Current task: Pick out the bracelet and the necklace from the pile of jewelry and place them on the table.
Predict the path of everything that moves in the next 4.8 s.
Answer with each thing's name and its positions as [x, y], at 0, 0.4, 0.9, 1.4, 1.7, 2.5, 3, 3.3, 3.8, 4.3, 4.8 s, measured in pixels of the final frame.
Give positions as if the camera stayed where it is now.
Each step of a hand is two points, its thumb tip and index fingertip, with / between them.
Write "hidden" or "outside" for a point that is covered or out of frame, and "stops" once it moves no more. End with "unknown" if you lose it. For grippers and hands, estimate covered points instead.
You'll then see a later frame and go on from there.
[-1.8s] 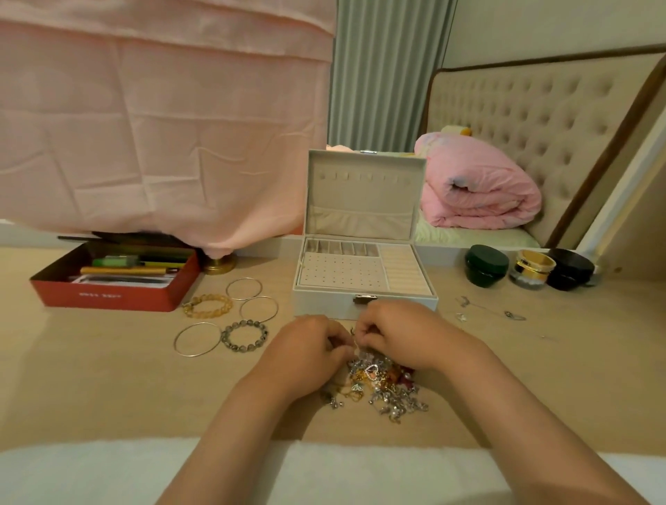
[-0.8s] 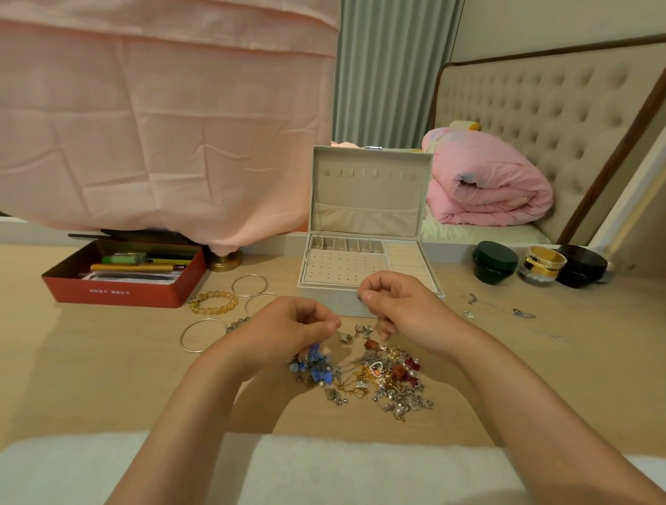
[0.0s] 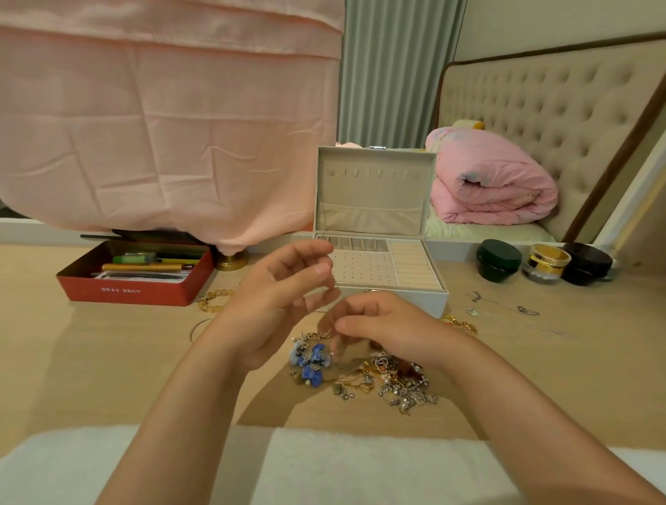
short silver charm bracelet: hidden hidden hidden [331, 319] [330, 317] [339, 288] [250, 303] [244, 325] [235, 359] stops
fine silver pendant necklace: hidden hidden hidden hidden hidden [358, 312] [357, 333] [356, 343] [346, 318] [341, 328] [342, 317]
left hand: [335, 271]/[337, 251] [323, 298]/[327, 278] [334, 333]/[338, 312] [324, 304]/[323, 329] [323, 278]/[326, 308] [332, 266]/[344, 279] [246, 277]/[260, 298] [258, 313]/[259, 325] [348, 317]/[356, 307] [334, 321]/[336, 332] [325, 309]/[326, 323]
right hand: [337, 323]/[319, 329] [348, 313]/[338, 325] [355, 318]/[351, 321] [356, 320]/[355, 328] [367, 305]/[353, 304] [345, 285]/[347, 296] [347, 331]/[338, 339] [358, 330]/[334, 329] [347, 323]/[327, 303] [357, 323]/[347, 307] [361, 303]/[353, 304]

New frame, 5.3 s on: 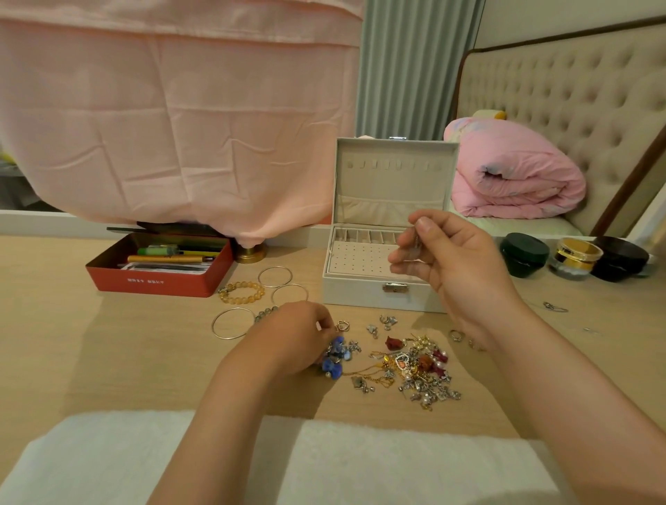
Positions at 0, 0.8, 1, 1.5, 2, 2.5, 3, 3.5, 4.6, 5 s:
fine silver pendant necklace: [416, 255] [421, 315] [471, 320] [573, 353] [581, 347] [588, 349] stops
silver chain with fan-shaped pendant: hidden hidden hidden hidden hidden hidden hidden [353, 350] [358, 280] [363, 287]
left hand: [333, 327]/[331, 336] [402, 304]/[409, 325] [439, 295]/[444, 315] [513, 327]/[508, 334] [526, 316]/[523, 309] [528, 328]/[535, 321] [336, 318]/[348, 314] [329, 346]/[335, 331] [322, 295]/[333, 314] [320, 312]/[326, 334]
right hand: [420, 226]/[405, 222] [439, 323]/[428, 313] [502, 326]/[488, 318] [608, 347]/[607, 345] [617, 340]/[607, 333] [601, 330]/[586, 318] [386, 329]/[373, 323] [351, 350]/[349, 345] [377, 259]/[371, 262] [402, 255]/[392, 257]

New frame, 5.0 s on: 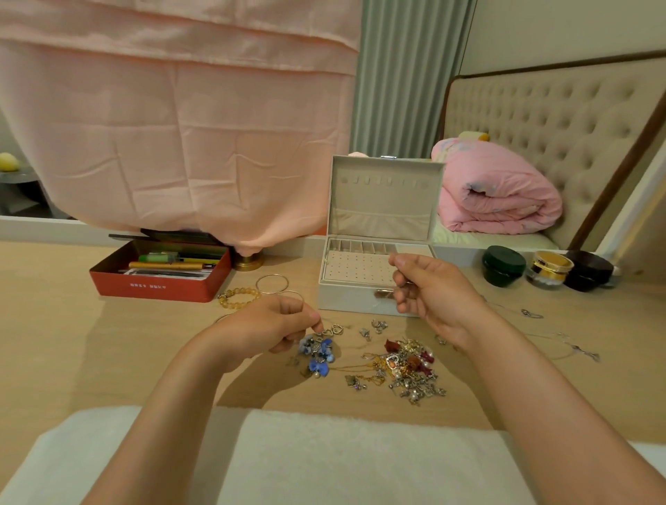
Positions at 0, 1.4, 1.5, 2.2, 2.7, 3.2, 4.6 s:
silver chain with fan-shaped pendant: [356, 295] [561, 374] [563, 375] [583, 377] stops
thin gold chain necklace: [359, 370] [359, 370] [359, 370] [348, 369] [340, 369] [343, 356] [351, 299]
blue flower jewelry: [317, 353] [317, 353] [317, 353] [312, 350] [308, 348] hidden [301, 365]
left hand: [318, 313]/[323, 334] [506, 348]/[508, 337] [516, 361]/[523, 354] [379, 326]/[390, 324] [317, 358]/[335, 346] [350, 363]/[347, 352] [340, 289]/[353, 292]
right hand: [393, 263]/[384, 264] [606, 380]/[594, 372] [603, 382]/[588, 376] [419, 336]/[406, 332] [341, 369]/[338, 361] [345, 343]/[352, 357] [361, 288]/[351, 288]

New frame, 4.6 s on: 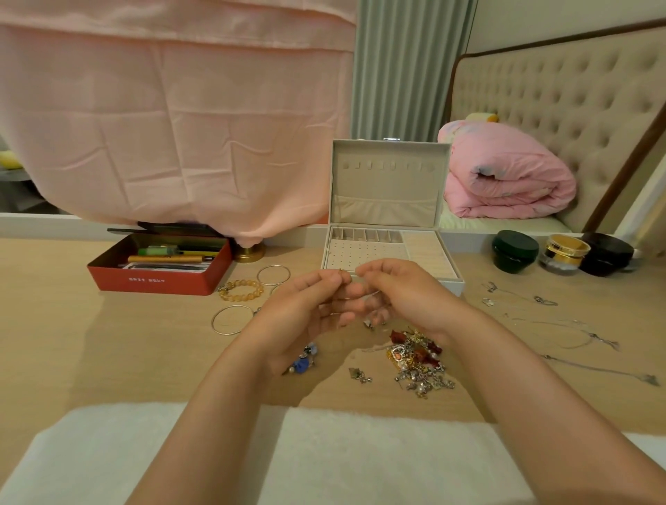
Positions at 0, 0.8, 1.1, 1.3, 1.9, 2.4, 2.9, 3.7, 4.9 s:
thin gold chain necklace: [353, 289] [332, 299] [358, 302] [399, 271] [547, 260] [559, 274] [530, 284] stops
left hand: [341, 279]/[355, 282] [327, 286]/[328, 296] [357, 273]/[364, 268] [392, 268]/[407, 283] [519, 256]/[525, 268] [519, 251]/[523, 260] [489, 272]/[493, 269] [379, 303]/[384, 307] [372, 310]/[373, 306]
right hand: [363, 278]/[353, 278] [351, 286]/[344, 292] [365, 263]/[357, 272] [415, 245]/[408, 254] [585, 251]/[577, 254] [589, 281]/[587, 284] [569, 282]/[561, 280] [415, 320]/[403, 317] [362, 293]/[368, 310]

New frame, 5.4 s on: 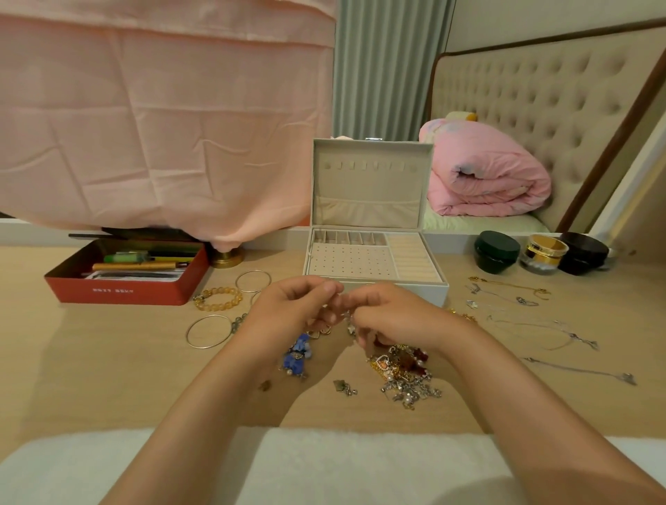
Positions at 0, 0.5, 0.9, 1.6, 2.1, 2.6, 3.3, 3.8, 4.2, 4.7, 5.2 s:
thin silver chain with small pendant: [344, 312] [323, 303] [331, 306] [370, 324] [516, 311] [592, 304] [599, 320] stops
left hand: [333, 287]/[344, 292] [293, 280]/[304, 287] [290, 298]/[294, 291] [360, 304]/[362, 319] [477, 305]/[476, 320] [545, 287]/[548, 301] [592, 298]/[598, 295] [477, 326]/[481, 332] [349, 323]/[368, 323] [275, 310]/[292, 309] [309, 342]/[320, 328]
right hand: [354, 318]/[330, 320] [347, 317]/[342, 314] [350, 293]/[345, 292] [380, 324]/[377, 319] [539, 305]/[531, 294] [640, 310]/[637, 310] [638, 312]/[618, 302] [500, 318]/[488, 315] [401, 338]/[385, 328] [347, 325]/[335, 319] [385, 327]/[378, 317]

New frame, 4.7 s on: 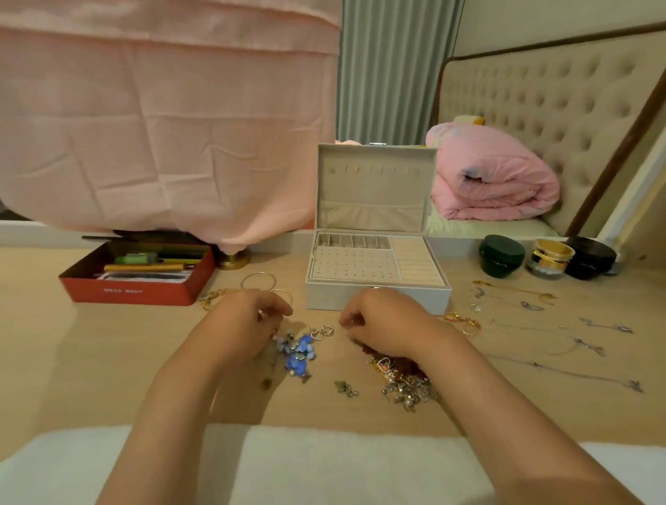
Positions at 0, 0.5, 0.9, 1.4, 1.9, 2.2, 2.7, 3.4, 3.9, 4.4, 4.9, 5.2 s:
thick bright gold necklace: [381, 367] [381, 367] [381, 367] [374, 366] [368, 357] [358, 295] [376, 283] [403, 294] [584, 266] [639, 293] [611, 305] [604, 308]
blue flower jewelry: [298, 354] [312, 358] [312, 359] [312, 360] [312, 361] [312, 361] [312, 361] [312, 361] [312, 361] [312, 361] hidden hidden
left hand: [277, 311]/[294, 310] [311, 344]/[321, 330] [383, 361]/[385, 345] [349, 350]/[356, 344] [326, 327]/[334, 320] [351, 306]/[368, 303] [336, 301]/[340, 323] [395, 288]/[395, 301] [562, 267]/[548, 282] [597, 267]/[595, 279] [595, 294]/[607, 297] [590, 285]/[614, 291]
right hand: [348, 327]/[336, 322] [386, 329]/[379, 320] [385, 339]/[376, 329] [373, 354]/[373, 354] [364, 330]/[365, 334] [368, 275]/[363, 283] [393, 239]/[394, 251] [400, 300]/[409, 309] [614, 266]/[615, 286] outside [625, 300]/[626, 305] [645, 309]/[607, 291]

